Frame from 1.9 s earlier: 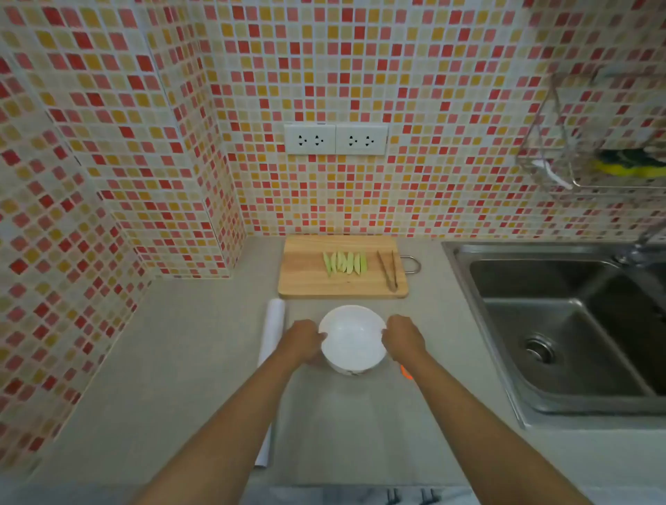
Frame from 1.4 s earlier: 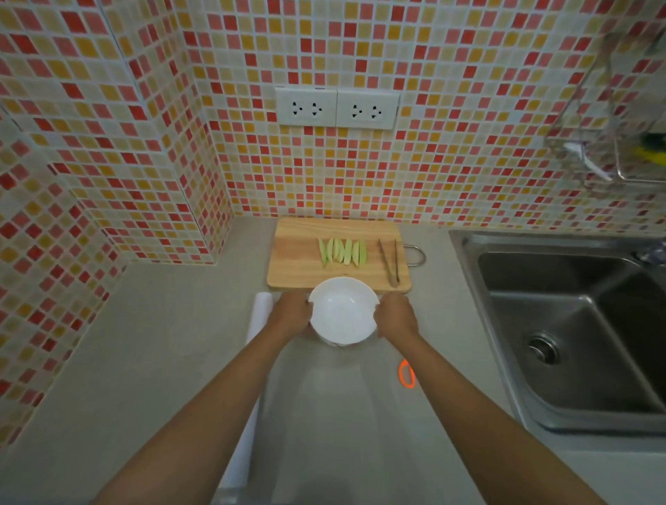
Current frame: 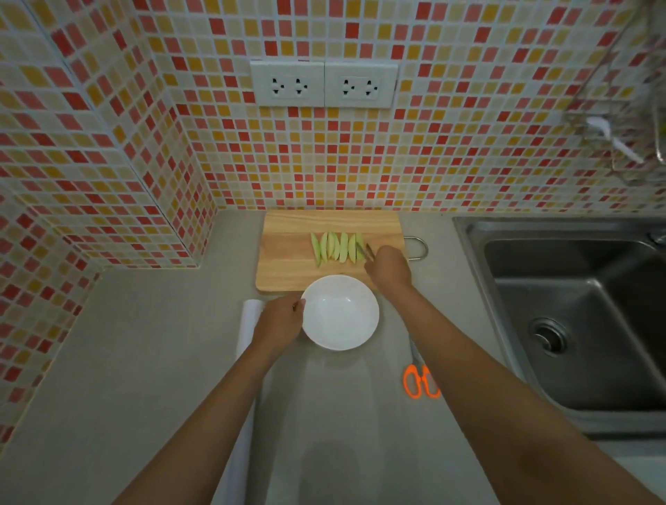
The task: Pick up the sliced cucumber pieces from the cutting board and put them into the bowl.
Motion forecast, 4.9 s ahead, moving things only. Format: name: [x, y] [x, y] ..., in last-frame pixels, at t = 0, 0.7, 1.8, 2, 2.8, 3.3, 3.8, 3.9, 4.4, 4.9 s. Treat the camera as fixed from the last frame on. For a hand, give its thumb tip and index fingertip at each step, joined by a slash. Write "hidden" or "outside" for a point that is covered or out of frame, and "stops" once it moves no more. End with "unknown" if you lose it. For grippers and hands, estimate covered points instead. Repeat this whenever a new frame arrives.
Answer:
metal tongs: [370, 255] [359, 318] [355, 318] [356, 315] [356, 265] [358, 272] [353, 256] [355, 267] [352, 270] [338, 253]
cucumber slice: [360, 246] [342, 298] [341, 322] [341, 322] [341, 322] [341, 322] [341, 322] [341, 322] hidden hidden
cucumber slice: [352, 248] [352, 248] [338, 298] [330, 321] stops
cucumber slice: [343, 247] [343, 247] [343, 247] [343, 247] [343, 245] [343, 316] [343, 316] [343, 316] hidden hidden
cucumber slice: [336, 247] [336, 247] [336, 247] [336, 247] [336, 247] [336, 247] [342, 246] [344, 257] [344, 325] [344, 325]
right hand: [373, 264]/[374, 268] [365, 331]/[378, 348] [364, 330]/[378, 347] [361, 329]/[377, 348] [361, 274]/[371, 286] [361, 285]/[377, 296] [357, 266]/[360, 273] [361, 281]/[370, 291] [353, 281]/[367, 295] [344, 262]/[342, 269]

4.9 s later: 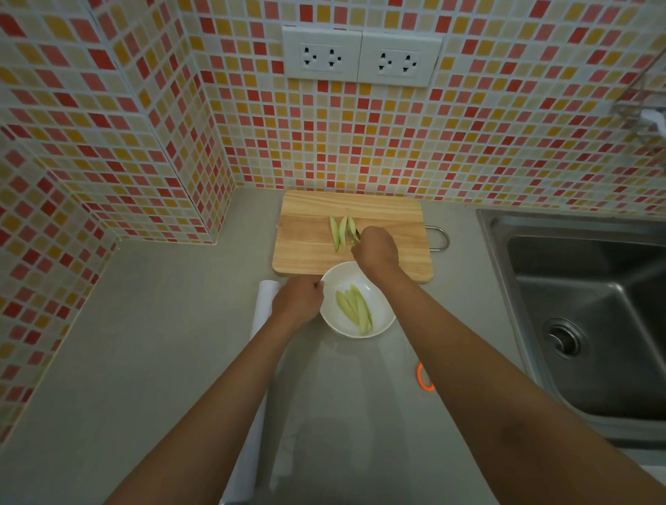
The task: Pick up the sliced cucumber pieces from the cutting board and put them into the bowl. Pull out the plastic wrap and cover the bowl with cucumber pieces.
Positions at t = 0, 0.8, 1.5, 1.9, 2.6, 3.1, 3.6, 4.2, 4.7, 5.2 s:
white bowl: [357, 300] [357, 301] [354, 301] [354, 300] [352, 300] [359, 299] [358, 298] [359, 303] [357, 347] [357, 362]
metal tongs: [359, 239] [360, 247] [367, 269] [371, 280] [364, 268] [400, 256] [397, 231] [399, 240] stops
cucumber slice: [353, 229] [338, 312] [338, 312] hidden hidden hidden hidden hidden hidden hidden
cucumber slice: [342, 231] [342, 231] [352, 244] [354, 309] hidden hidden hidden hidden hidden hidden
cucumber slice: [334, 233] [334, 233] [334, 233] [334, 233] [349, 254] [369, 301] hidden hidden hidden hidden
left hand: [318, 280]/[317, 298] [318, 279]/[318, 295] [318, 279]/[321, 293] [318, 279]/[323, 293] [318, 279]/[326, 295] [318, 278]/[326, 294] [318, 279]/[325, 293] [318, 300]/[332, 302] [311, 334]/[324, 337] [309, 346]/[325, 348]
right hand: [364, 249]/[362, 256] [360, 255]/[370, 262] [375, 283]/[387, 294] [374, 290]/[386, 307] [370, 280]/[381, 295] [403, 269]/[407, 281] [395, 245]/[404, 244] [399, 305]/[396, 324] [401, 342]/[399, 364] [401, 355]/[397, 378]

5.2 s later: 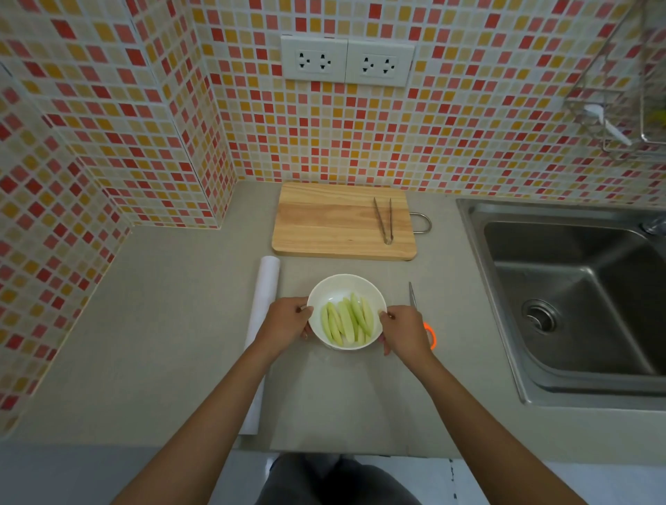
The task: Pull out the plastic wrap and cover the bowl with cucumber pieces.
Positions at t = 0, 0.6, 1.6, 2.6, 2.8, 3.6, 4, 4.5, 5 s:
white roll of plastic wrap: [258, 340] [259, 340] [309, 299] [317, 303] [317, 303] [322, 295] [326, 286] [333, 276] [328, 268]
left hand: [306, 307]/[320, 310] [270, 305]/[244, 300] [310, 257]/[310, 265] [317, 260]/[317, 265] [317, 260]/[316, 265] [322, 250]/[321, 258] [324, 244]/[324, 250] [333, 236]/[336, 245] [327, 229]/[330, 244]
right hand: [386, 314]/[384, 334] [394, 293]/[397, 296] [326, 256]/[327, 273] [344, 232]/[343, 254] [354, 239]/[349, 251] [342, 230]/[338, 253] [350, 257]/[346, 271] [364, 259]/[359, 278] [351, 287]/[349, 305]

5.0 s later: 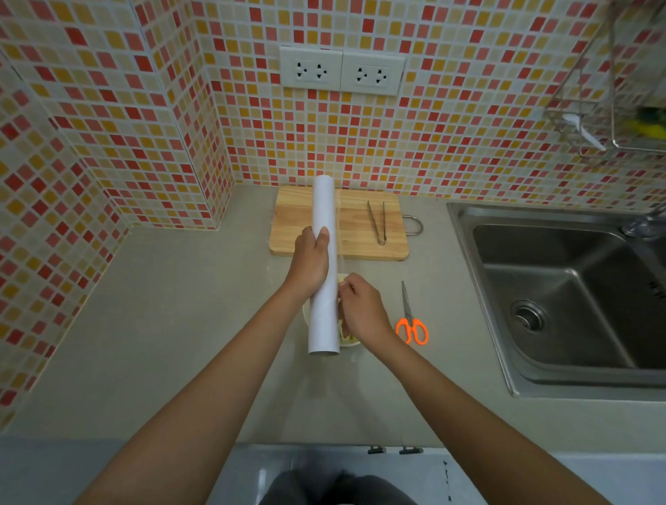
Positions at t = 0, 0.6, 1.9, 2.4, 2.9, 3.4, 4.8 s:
white roll of plastic wrap: [325, 263] [319, 261] [319, 294] [313, 292] [295, 304] [285, 302] [284, 311]
left hand: [323, 227]/[326, 242] [314, 226]/[320, 240] [342, 262]/[330, 272] [331, 273]/[318, 263] [309, 275]/[303, 278] [294, 273]/[293, 275] [295, 282]/[288, 272]
right hand: [346, 282]/[344, 299] [358, 296]/[356, 319] [380, 268]/[374, 280] [391, 269]/[384, 281] [395, 280]/[390, 293] [400, 284]/[395, 297] [392, 295]/[389, 303]

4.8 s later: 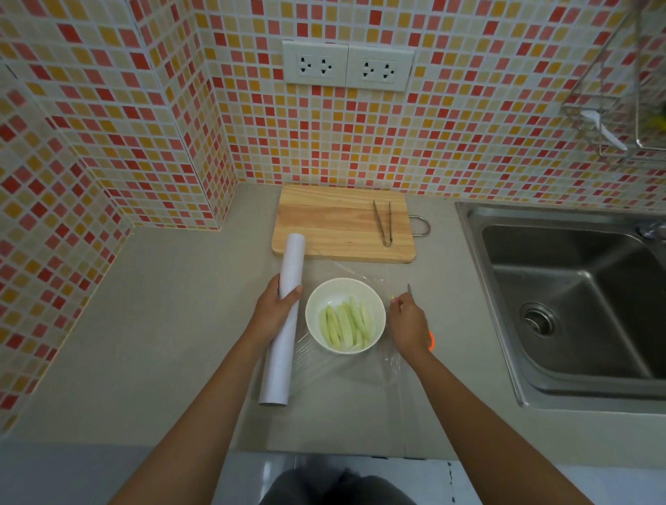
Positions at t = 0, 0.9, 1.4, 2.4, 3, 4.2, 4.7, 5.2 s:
white roll of plastic wrap: [286, 315] [289, 315] [290, 316] [278, 320] [273, 321] [272, 316] stops
orange-handled scissors: [421, 326] [421, 326] [421, 326] [421, 326] [421, 326] [421, 326] [421, 326] [411, 336]
left hand: [298, 286]/[291, 275] [302, 284]/[296, 274] [303, 286]/[294, 273] [282, 286]/[288, 288] [278, 284]/[274, 305] [276, 280]/[278, 301] [278, 277]/[284, 287] [278, 276]/[282, 290]
right hand: [398, 300]/[395, 307] [402, 300]/[393, 311] [395, 279]/[387, 274] [374, 300]/[361, 290] [375, 301]/[361, 291] [372, 294]/[357, 294] [384, 284]/[375, 292] [413, 333]/[420, 335]

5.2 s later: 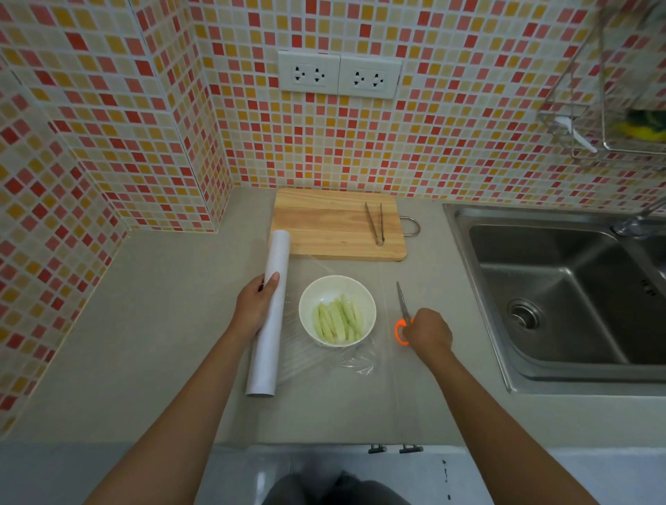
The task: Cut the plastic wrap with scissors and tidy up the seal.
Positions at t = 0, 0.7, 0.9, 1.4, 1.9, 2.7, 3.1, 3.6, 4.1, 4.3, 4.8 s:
orange-handled scissors: [407, 318] [385, 302] [330, 353] [292, 436] [271, 401] [274, 380] [276, 365] [280, 347] [281, 331] [282, 325] [281, 310]
left hand: [276, 274]/[280, 288] [276, 270]/[276, 290] [276, 270]/[277, 288] [275, 268]/[275, 283] [273, 271]/[267, 293] [267, 271]/[273, 291] stops
right hand: [407, 327]/[413, 328] [381, 319]/[377, 322] [318, 363]/[320, 381] [277, 418]/[290, 469] [260, 383]/[264, 428] [262, 362]/[270, 409] [266, 348]/[278, 395] [268, 333]/[280, 378] [270, 316]/[280, 355] [271, 312]/[281, 350] [272, 296]/[280, 337]

